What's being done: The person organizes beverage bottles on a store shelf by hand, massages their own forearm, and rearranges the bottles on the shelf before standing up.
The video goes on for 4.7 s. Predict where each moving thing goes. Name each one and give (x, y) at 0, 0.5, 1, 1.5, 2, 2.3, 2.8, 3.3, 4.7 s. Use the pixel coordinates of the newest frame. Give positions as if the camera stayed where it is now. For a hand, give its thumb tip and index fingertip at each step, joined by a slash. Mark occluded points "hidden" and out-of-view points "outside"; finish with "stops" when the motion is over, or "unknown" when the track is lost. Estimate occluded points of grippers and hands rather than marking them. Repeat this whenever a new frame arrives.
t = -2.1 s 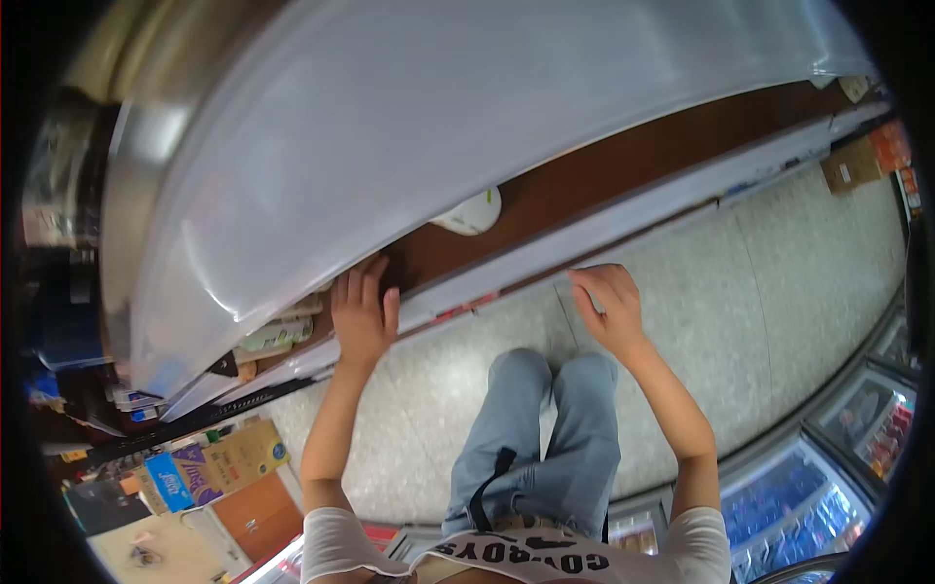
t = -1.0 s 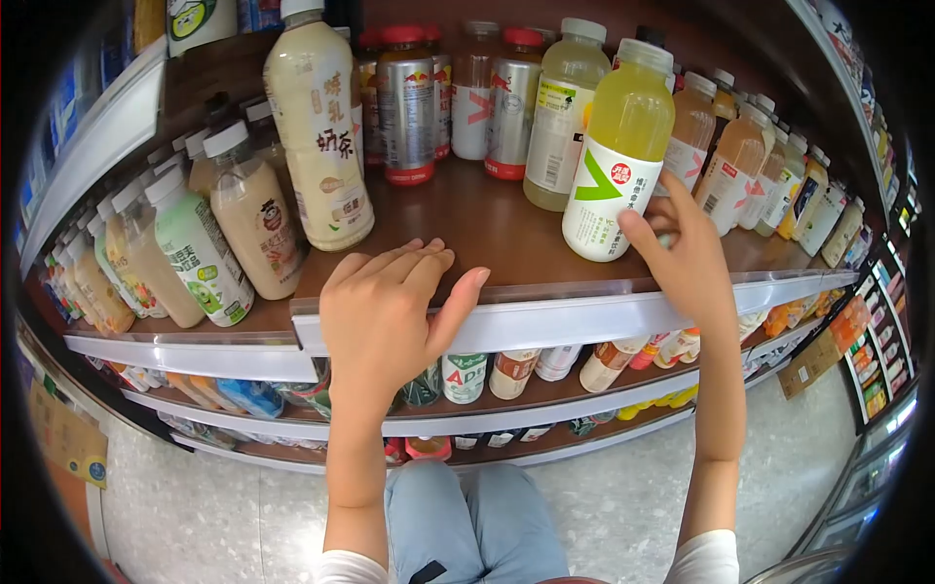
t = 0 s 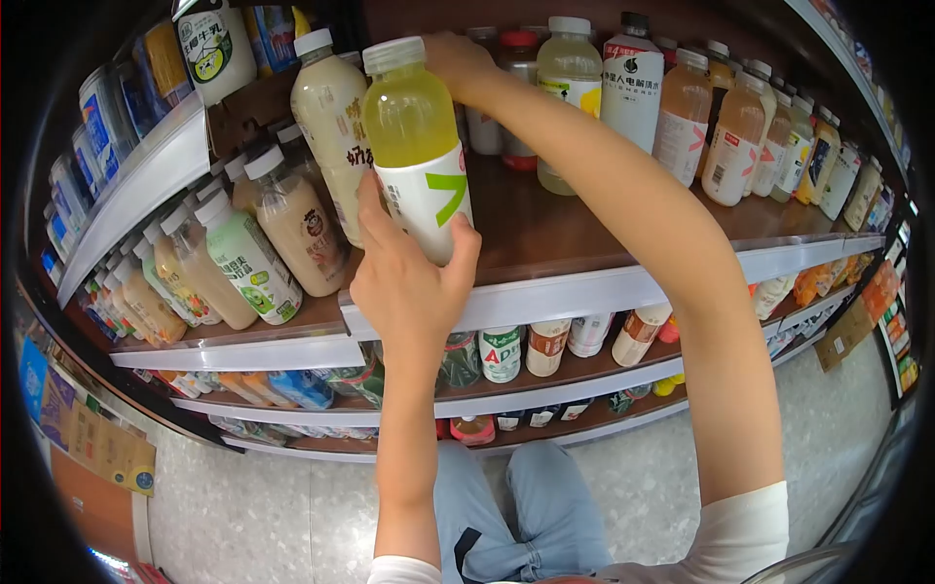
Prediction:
yellow drink bottle with green V label: (418, 153) (418, 153) (412, 158) (414, 154) (416, 155) (418, 156) (406, 156) (401, 161) (400, 161)
pale vitamin C water bottle with lemon label: (568, 88) (568, 88) (568, 88) (568, 88) (568, 88) (568, 88) (568, 88) (599, 173) (555, 107)
silver Red Bull bottle with red cap: (425, 115) (425, 115) (425, 115) (459, 127) (476, 136) (451, 124) (415, 109) stops
silver Red Bull bottle with red cap: (517, 70) (517, 70) (526, 109) (502, 113) (481, 118) (469, 121) (458, 108) stops
left hand: (457, 217)/(374, 174) (460, 213)/(377, 178) (461, 213)/(381, 180) (463, 212)/(381, 178) (461, 214)/(379, 178) (463, 215)/(381, 177) (463, 217)/(382, 181) (459, 212)/(383, 187) (358, 181)/(300, 167)
right hand: (389, 80)/(407, 51) (435, 18)/(472, 11) outside (388, 20)/outside (455, 109)/(471, 72) (444, 89)/(452, 61) (462, 137)/(461, 120) (569, 51)/(577, 46) (517, 84)/(564, 54)

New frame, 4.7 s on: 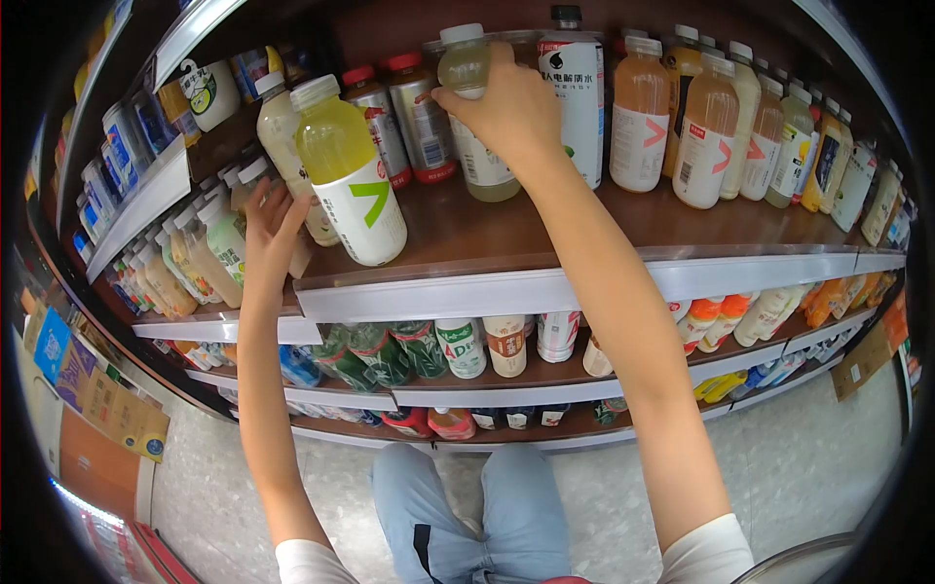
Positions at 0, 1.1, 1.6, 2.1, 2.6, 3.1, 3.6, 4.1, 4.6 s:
yellow drink bottle with green V label: (348, 172) (348, 172) (357, 168) (419, 127) (454, 89) (463, 119) (479, 115) (491, 117) (501, 114)
pale vitamin C water bottle with lemon label: (478, 114) (470, 116) (475, 116) (474, 127) (393, 148) (384, 135) (394, 119) stops
silver Red Bull bottle with red cap: (421, 120) (421, 120) (421, 120) (421, 120) (421, 120) (421, 120) (421, 120) (433, 141) (430, 136)
left hand: (301, 194)/(271, 180) (306, 174)/(267, 146) (377, 234)/(344, 189) (442, 185)/(394, 177) (402, 196)/(347, 151) (423, 205)/(411, 193) (439, 183)/(434, 154) (431, 73)/(424, 48) (438, 56)/(399, 38)
right hand: (439, 97)/(494, 60) (433, 102)/(486, 57) (437, 98)/(489, 61) (430, 101)/(491, 50) (353, 128)/(407, 68) (428, 85)/(492, 46) (450, 119)/(500, 72) (468, 118)/(518, 70) (482, 115)/(525, 77)

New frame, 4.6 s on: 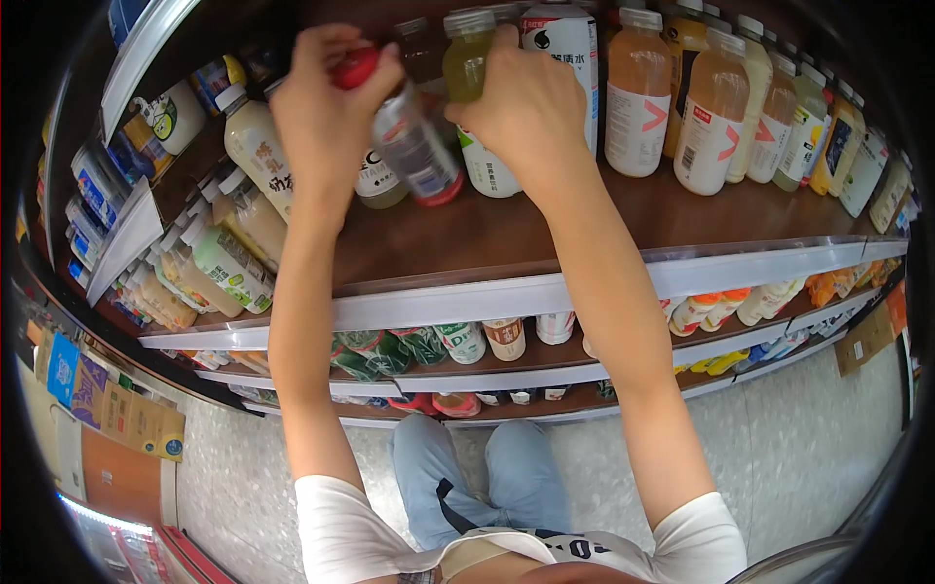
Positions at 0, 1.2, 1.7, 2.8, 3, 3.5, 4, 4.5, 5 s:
yellow drink bottle with green V label: (479, 105) (422, 163) (431, 172) hidden hidden hidden hidden hidden hidden
pale vitamin C water bottle with lemon label: (374, 168) (374, 168) (381, 166) (376, 128) (379, 131) stops
silver Red Bull bottle with red cap: (405, 131) (358, 194) (330, 165) stops
left hand: (399, 50)/(353, 35) (408, 157)/(337, 103) (625, 406)/(646, 306) (626, 347)/(651, 340) (624, 357)/(654, 344) (617, 382)/(664, 368) (620, 386)/(645, 394) (622, 390)/(630, 395) (630, 391)/(640, 389)
right hand: (457, 108)/(504, 60) (388, 138)/(410, 131) (384, 131)/(402, 137) (375, 161)/(380, 150) (380, 161)/(385, 151) (384, 160)/(385, 146) (380, 156)/(382, 145) (378, 154)/(382, 143) (374, 151)/(379, 141)

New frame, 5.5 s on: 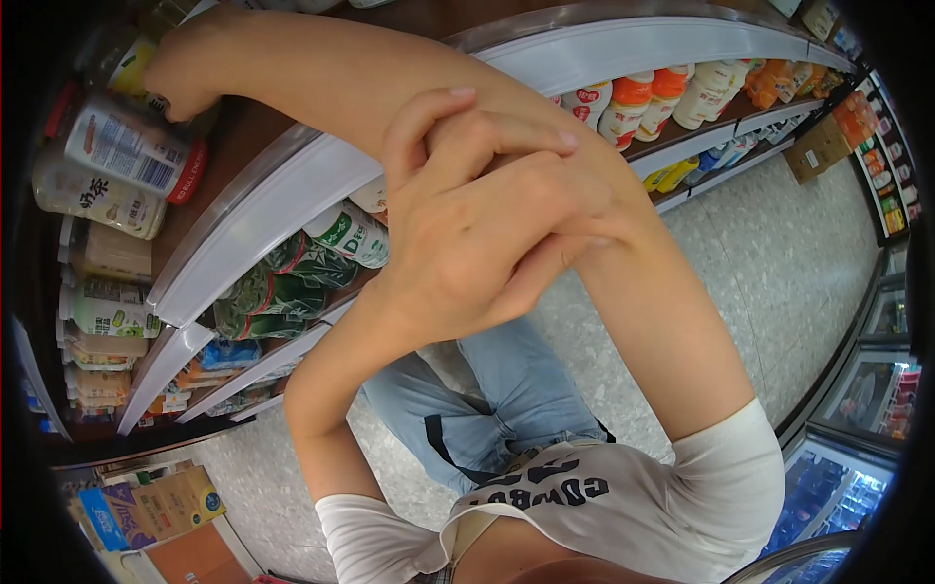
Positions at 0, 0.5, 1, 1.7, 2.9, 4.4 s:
pale vitamin C water bottle with lemon label: (139, 73) (139, 73) (138, 74) (137, 75) (183, 105) (183, 105)
left hand: (582, 228)/(582, 211) (588, 237)/(574, 224) (585, 239)/(580, 213) (584, 235)/(580, 212) (574, 294)/(579, 286) (569, 277)/(586, 275)
right hand: (149, 102)/(155, 89) (145, 100)/(152, 87) (145, 102)/(154, 87) (147, 106)/(156, 92) (415, 192)/(419, 174) (450, 200)/(456, 186)

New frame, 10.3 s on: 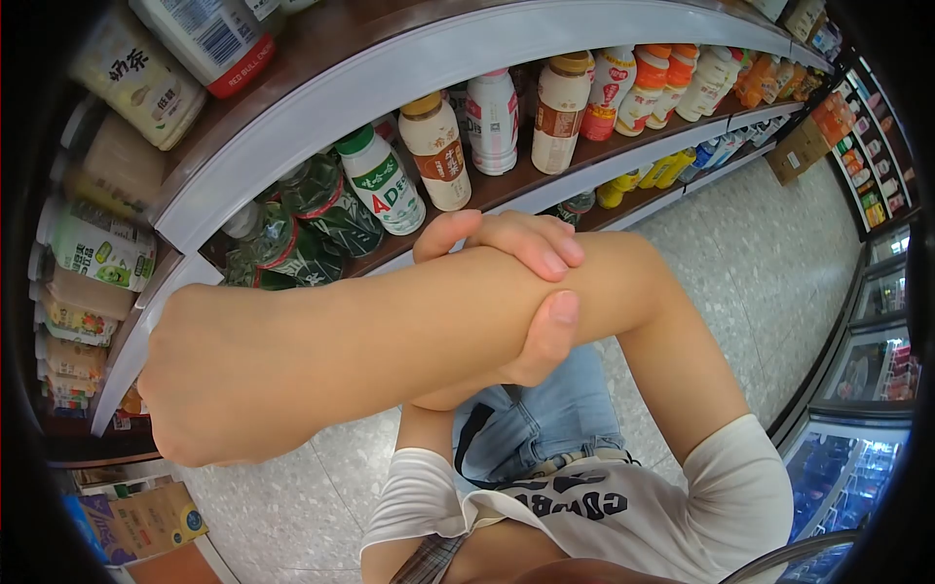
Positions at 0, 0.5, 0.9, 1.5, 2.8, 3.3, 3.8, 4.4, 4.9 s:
left hand: (565, 312)/(474, 196) (575, 306)/(514, 227) (591, 292)/(521, 190) (358, 231)/(388, 124) (452, 243)/(411, 149) (432, 252)/(414, 140) (659, 320)/(587, 159) (652, 298)/(567, 181) (647, 287)/(584, 192)
right hand: (225, 434)/(221, 418) (243, 403)/(241, 382) (221, 367)/(223, 343) (274, 41)/(298, 103) (312, 310)/(324, 269) (318, 300)/(334, 265) (184, 288)/(217, 257) (179, 323)/(184, 297) (155, 356)/(154, 308)

